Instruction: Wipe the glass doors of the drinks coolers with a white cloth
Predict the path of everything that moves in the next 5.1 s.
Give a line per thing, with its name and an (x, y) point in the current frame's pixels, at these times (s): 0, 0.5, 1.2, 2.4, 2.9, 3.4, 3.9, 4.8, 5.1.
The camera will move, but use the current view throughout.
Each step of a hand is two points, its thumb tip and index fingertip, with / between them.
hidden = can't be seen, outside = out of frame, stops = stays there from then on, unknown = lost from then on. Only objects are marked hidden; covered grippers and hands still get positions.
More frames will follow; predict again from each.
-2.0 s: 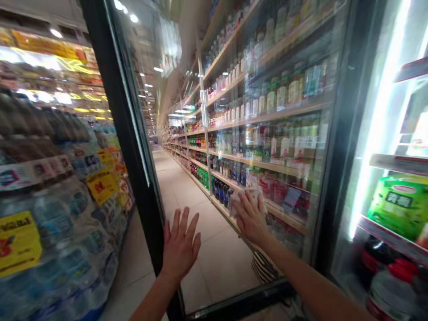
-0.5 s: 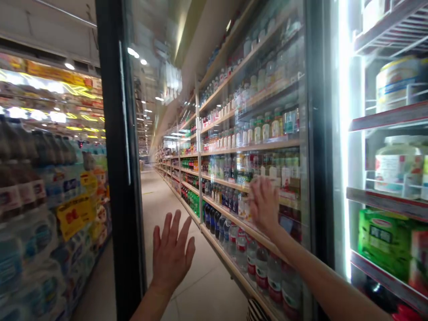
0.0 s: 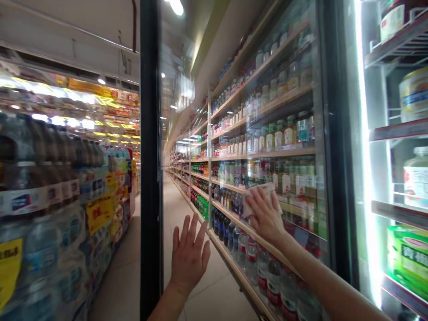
white cloth: (259, 199) (292, 186) (249, 180) (259, 148) (254, 141) (228, 144) (271, 147) (287, 160) (298, 168)
left hand: (208, 240)/(208, 221) (209, 240)/(208, 222) (209, 239)/(208, 219) (201, 196)/(198, 178) (201, 198)/(198, 179) (202, 199)/(198, 181) (199, 201)/(198, 182) (209, 174)/(206, 155) (207, 175)/(206, 154)
right hand: (253, 210)/(248, 193) (279, 190)/(287, 174) (247, 191)/(239, 174) (245, 154)/(244, 135) (244, 150)/(243, 131) (227, 154)/(219, 138) (256, 151)/(255, 134) (276, 164)/(277, 148) (291, 172)/(293, 156)

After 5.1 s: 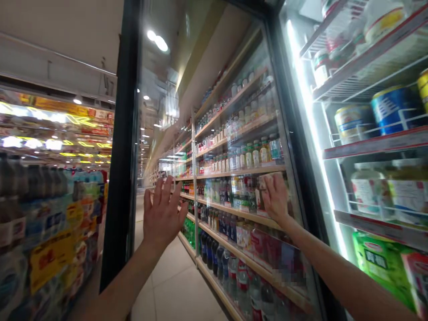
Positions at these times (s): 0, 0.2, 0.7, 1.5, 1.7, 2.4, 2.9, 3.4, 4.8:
white cloth: (272, 186) (290, 184) (288, 194) (234, 195) (210, 185) (161, 225) (168, 271) (215, 196) (281, 222)
left hand: (185, 203)/(183, 182) (185, 202)/(183, 182) (216, 226)/(215, 207) (185, 267)/(187, 242) (176, 269)/(179, 244) (116, 279)/(119, 252) (116, 279)/(118, 251) (175, 240)/(176, 219) (199, 262)/(199, 240)
right hand: (267, 190)/(267, 176) (282, 185)/(283, 172) (281, 200)/(284, 184) (227, 208)/(221, 192) (205, 199)/(199, 182) (163, 246)/(144, 234) (176, 286)/(154, 283) (208, 217)/(197, 202) (270, 225)/(273, 208)

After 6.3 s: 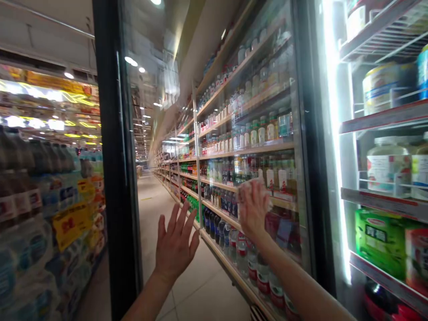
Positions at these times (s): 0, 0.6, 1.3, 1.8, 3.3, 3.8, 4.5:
white cloth: (252, 194) (255, 196) (240, 203) (239, 195) (253, 162) (228, 156) (163, 267)
left hand: (200, 229)/(198, 209) (199, 230)/(198, 210) (199, 230)/(198, 210) (199, 230)/(198, 209) (188, 229)/(187, 210) (176, 237)/(178, 216) (118, 312)/(132, 286)
right hand: (241, 205)/(242, 186) (253, 202)/(247, 186) (235, 212)/(230, 194) (237, 206)/(229, 189) (239, 171)/(238, 153) (216, 168)/(215, 151) (165, 279)/(145, 277)

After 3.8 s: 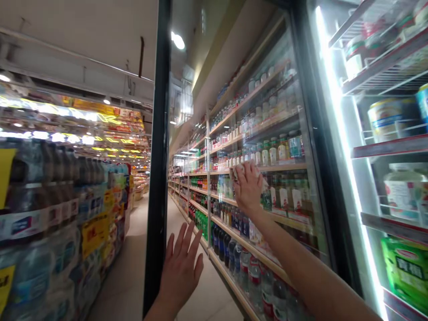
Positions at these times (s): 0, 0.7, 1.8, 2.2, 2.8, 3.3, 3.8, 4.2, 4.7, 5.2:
white cloth: (246, 177) (186, 282) (226, 278) (239, 259) (255, 274) (280, 250) (303, 239) (301, 231) (286, 218) (306, 206)
left hand: (199, 252)/(202, 231) (153, 319)/(167, 295) (193, 320)/(203, 297) (206, 303)/(213, 284) (213, 282)/(218, 262) (221, 285)/(219, 259) unknown
right hand: (235, 187)/(234, 172) (189, 294)/(171, 290) (225, 306)/(212, 287) (233, 289)/(225, 267) (256, 286)/(248, 264) (274, 262)/(270, 241) (290, 248)/(293, 229) (288, 239)/(290, 220) (271, 232)/(273, 213) (295, 209)/(302, 195)

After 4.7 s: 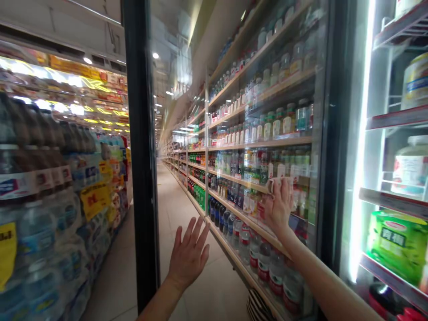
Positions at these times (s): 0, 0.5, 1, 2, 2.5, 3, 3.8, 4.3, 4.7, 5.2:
white cloth: (280, 189) (303, 179) (255, 172) (252, 158) (261, 145) (260, 136) (259, 156) (245, 185) (253, 183) (253, 191)
left hand: (209, 243)/(210, 224) (210, 244)/(210, 225) (196, 195)/(189, 173) (195, 195)/(190, 177) unknown
right hand: (263, 202)/(268, 184) (290, 182)/(301, 168) (253, 184)/(250, 166) (243, 166)/(239, 150) (247, 153)/(250, 136) (246, 144)/(249, 125) (249, 169)/(251, 150) (241, 199)/(234, 182) (247, 195)/(244, 176) (249, 201)/(245, 184)

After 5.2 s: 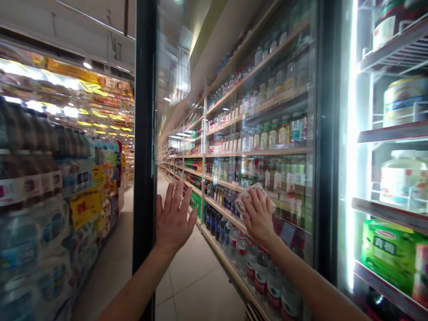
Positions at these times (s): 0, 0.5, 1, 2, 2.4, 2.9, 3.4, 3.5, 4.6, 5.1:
white cloth: (253, 201) (244, 210) (247, 191) (226, 220) (198, 191) (187, 228) (226, 241) (230, 261) (258, 235) (266, 223)
left hand: (196, 208)/(192, 187) (195, 214)/(192, 193) (196, 222)/(194, 201) (191, 254)/(191, 231) (188, 290)/(194, 263) outside/(167, 307) (197, 254)/(200, 234) (200, 252)/(202, 231) (203, 249)/(204, 230) unknown
right hand: (249, 211)/(245, 193) (240, 220)/(233, 203) (233, 204)/(233, 185) (218, 239)/(211, 222) (193, 209)/(186, 190) (186, 261)/(176, 243) (223, 262)/(216, 243) (227, 273)/(217, 256) (253, 243)/(248, 226) (257, 235)/(257, 218)

